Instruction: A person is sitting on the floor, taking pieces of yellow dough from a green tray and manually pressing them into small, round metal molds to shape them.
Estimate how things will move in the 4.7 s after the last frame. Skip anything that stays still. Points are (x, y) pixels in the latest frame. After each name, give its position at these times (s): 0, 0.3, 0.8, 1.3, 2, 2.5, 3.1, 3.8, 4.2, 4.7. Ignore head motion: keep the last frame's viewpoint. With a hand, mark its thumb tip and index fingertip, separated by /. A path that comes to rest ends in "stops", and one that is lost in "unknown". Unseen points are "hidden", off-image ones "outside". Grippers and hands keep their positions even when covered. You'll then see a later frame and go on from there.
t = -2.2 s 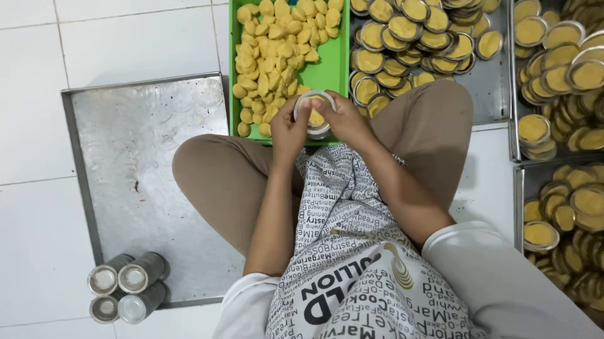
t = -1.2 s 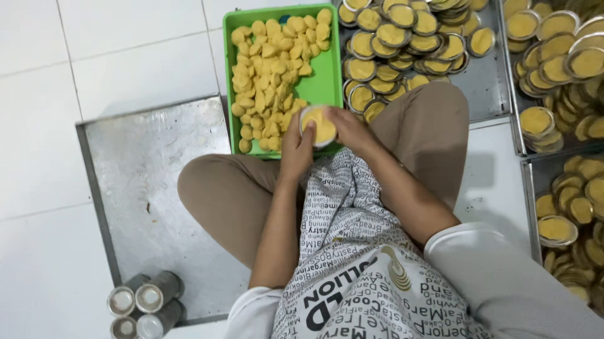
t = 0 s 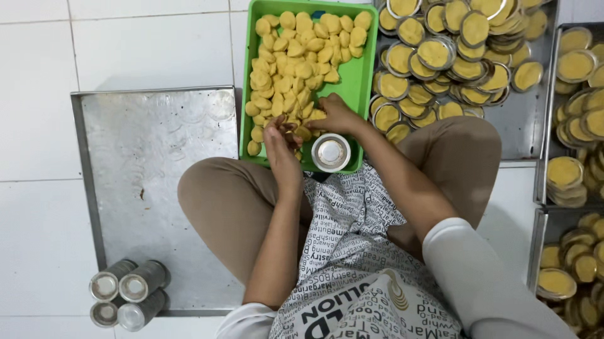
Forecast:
round metal mold: (330, 152) (330, 152) (331, 153) (323, 139) (331, 147) (332, 146) (337, 149) (345, 163) (456, 52) (439, 61)
round metal mold: hidden hidden hidden (334, 174) (334, 174) (334, 174) hidden hidden (330, 158) (330, 151)
handful of yellow dough pieces: (316, 117) (328, 110) (352, 106) (360, 134) (345, 145) (355, 173) (345, 179) (374, 174) (424, 94) (369, 132)
left hand: (266, 130)/(281, 118) (274, 129)/(287, 119) (327, 142)/(326, 133) (310, 140)/(305, 142) (345, 161)/(331, 132) (328, 140)/(327, 128) (334, 147)/(332, 130) (342, 161)/(345, 137) (319, 147)/(321, 134) (318, 141)/(312, 146)
right hand: (308, 128)/(319, 112) (324, 115)/(329, 99) (361, 103)/(370, 86) (365, 144)/(375, 112) (342, 146)/(346, 133) (335, 141)/(336, 147) (337, 143)/(329, 153) (357, 142)/(355, 146) (436, 67)/(439, 62) (374, 131)/(385, 109)

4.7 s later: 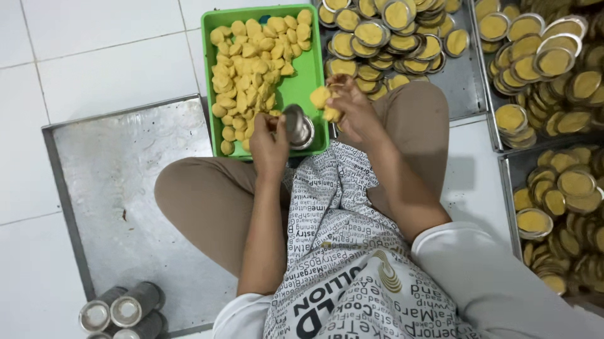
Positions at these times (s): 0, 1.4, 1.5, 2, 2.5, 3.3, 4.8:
round metal mold: (293, 124) (301, 125) (307, 124) (331, 73) (369, 35) stops
round metal mold: (303, 137) (303, 137) (303, 137) (303, 137) (294, 131) (285, 116) (303, 122)
handful of yellow dough pieces: (325, 103) (324, 144) (325, 145) (351, 104) (332, 80) (307, 111) (319, 144)
left hand: (281, 117)/(277, 124) (295, 115)/(295, 105) (296, 115)/(297, 102) (279, 115)/(278, 105) (278, 123)/(274, 122) (288, 112)/(285, 112) (297, 119)/(299, 109)
right hand: (328, 100)/(334, 80) (306, 114)/(301, 114) (305, 110)/(302, 110) (341, 68)/(340, 83) (334, 78)/(343, 70) (307, 101)/(318, 96) (301, 109)/(295, 114)

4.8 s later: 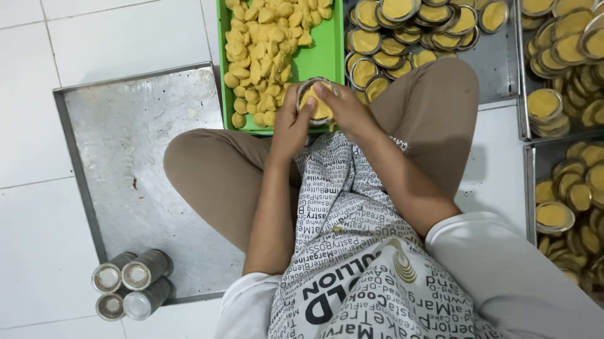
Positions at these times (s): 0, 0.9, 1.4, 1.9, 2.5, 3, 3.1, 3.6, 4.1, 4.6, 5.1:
round metal mold: (318, 101) (310, 105) (351, 55) (388, 12) stops
round metal mold: (313, 110) (313, 110) (313, 110) (308, 110) (303, 89) (299, 93) (296, 93) (297, 95) (310, 99) (314, 94) (317, 95)
handful of yellow dough pieces: (333, 125) (330, 124) (371, 93) (356, 45) (307, 91) (306, 93) (306, 94) (334, 92) hidden hidden hidden
left hand: (312, 97)/(315, 85) (304, 91)/(307, 82) (284, 91)/(283, 80) (289, 103)/(290, 97) (294, 87)/(287, 84) (305, 88)/(296, 80) (304, 90)/(293, 82) (306, 94)/(297, 89) (305, 91)/(308, 80) (300, 87)/(308, 78) (323, 96)/(304, 66)
right hand: (317, 85)/(310, 91) (327, 84)/(314, 93) (359, 44)/(357, 62) (359, 44)/(364, 34) (299, 107)/(303, 75) (308, 97)/(307, 87) (311, 97)/(312, 88) (336, 76)/(328, 79) (325, 85)/(318, 84) (315, 87)/(310, 88) (326, 71)/(316, 93)

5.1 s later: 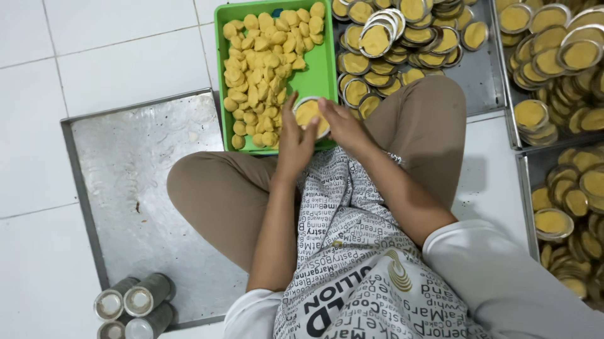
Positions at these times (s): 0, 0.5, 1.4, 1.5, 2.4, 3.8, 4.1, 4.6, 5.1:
round metal mold: (311, 117) (358, 55) (379, 21) (379, 21) (379, 21) (379, 21) (379, 21) (379, 21) hidden
round metal mold: (308, 135) (308, 135) (306, 132) (307, 133) (286, 106) (302, 124) (303, 112) (307, 124) (383, 15)
yellow dough piece: hidden hidden (297, 67) (298, 66) (292, 108) (306, 122) (303, 111) (309, 126) (383, 15)
left hand: (317, 118)/(299, 91) (283, 114)/(281, 105) (298, 124)/(298, 112) (298, 126)/(297, 115) (279, 107)/(276, 106) (290, 112)/(295, 105) (302, 110)/(289, 97) (305, 112)/(304, 103) (270, 109)/(266, 100)
right hand: (319, 95)/(311, 115) (369, 40)/(365, 58) (296, 72)/(293, 57) (300, 67)/(297, 58) (293, 123)/(308, 104) (306, 102)/(296, 125) (318, 94)/(307, 102) (316, 113)/(313, 123) (348, 44)/(349, 46)

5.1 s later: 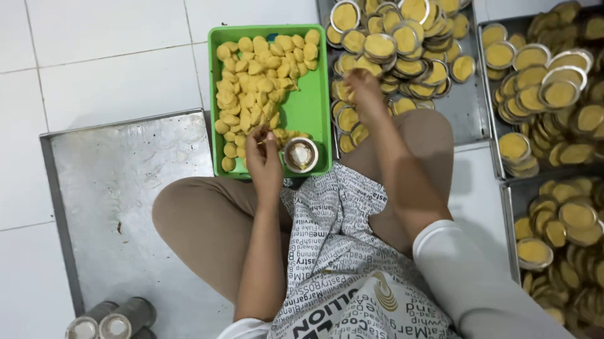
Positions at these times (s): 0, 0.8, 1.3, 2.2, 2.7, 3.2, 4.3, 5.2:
round metal mold: (300, 154) (304, 153) (303, 151) (299, 145) (305, 142) (388, 48) (381, 50) (381, 50)
round metal mold: hidden hidden hidden hidden hidden (304, 153) (296, 136) (309, 141)
handful of yellow dough pieces: hidden (303, 77) (321, 115) (319, 161) (327, 155) (364, 91) (298, 134) hidden
left hand: (269, 136)/(265, 126) (295, 144)/(294, 134) (290, 144)/(282, 143) (299, 142)/(292, 126) (301, 133)/(295, 124) (290, 146)/(293, 134) (294, 130)/(288, 129) (300, 133)/(303, 122)
right hand: (346, 73)/(347, 74) (304, 86)/(306, 72) (314, 123)/(322, 108) (305, 134)/(300, 146) (313, 126)/(307, 138) (363, 70)/(371, 70) (297, 138)/(307, 122) (313, 125)/(309, 143)

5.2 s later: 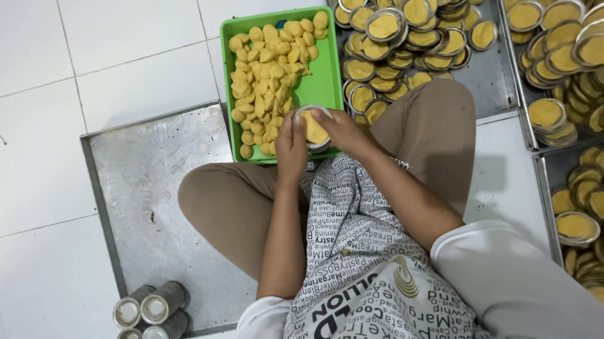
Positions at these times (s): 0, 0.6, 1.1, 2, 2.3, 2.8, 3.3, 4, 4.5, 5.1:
round metal mold: (312, 126) (365, 54) (385, 18) stops
round metal mold: (313, 139) (313, 139) (307, 139) (305, 134) (301, 135) (295, 118) (297, 117) (292, 118) (298, 125) (306, 134)
handful of yellow dough pieces: hidden hidden (326, 100) (296, 73) (298, 77) (315, 106) (321, 130) (289, 116) (299, 126) (307, 134)
left hand: (300, 117)/(304, 107) (296, 130)/(292, 121) (289, 137)/(289, 132) (297, 128)/(290, 123) (293, 127)/(290, 127) (287, 116)/(285, 111) (282, 116)/(281, 107) (285, 115)/(288, 130) (280, 119)/(295, 123) (305, 124)/(305, 112)
right hand: (314, 109)/(313, 128) (377, 44)/(372, 56) (333, 98)/(326, 87) (300, 81)/(293, 68) (301, 81)/(294, 70) (313, 96)/(314, 97) (309, 103)/(300, 113) (290, 134)/(296, 128) (293, 119)/(295, 128) (303, 119)/(299, 125)

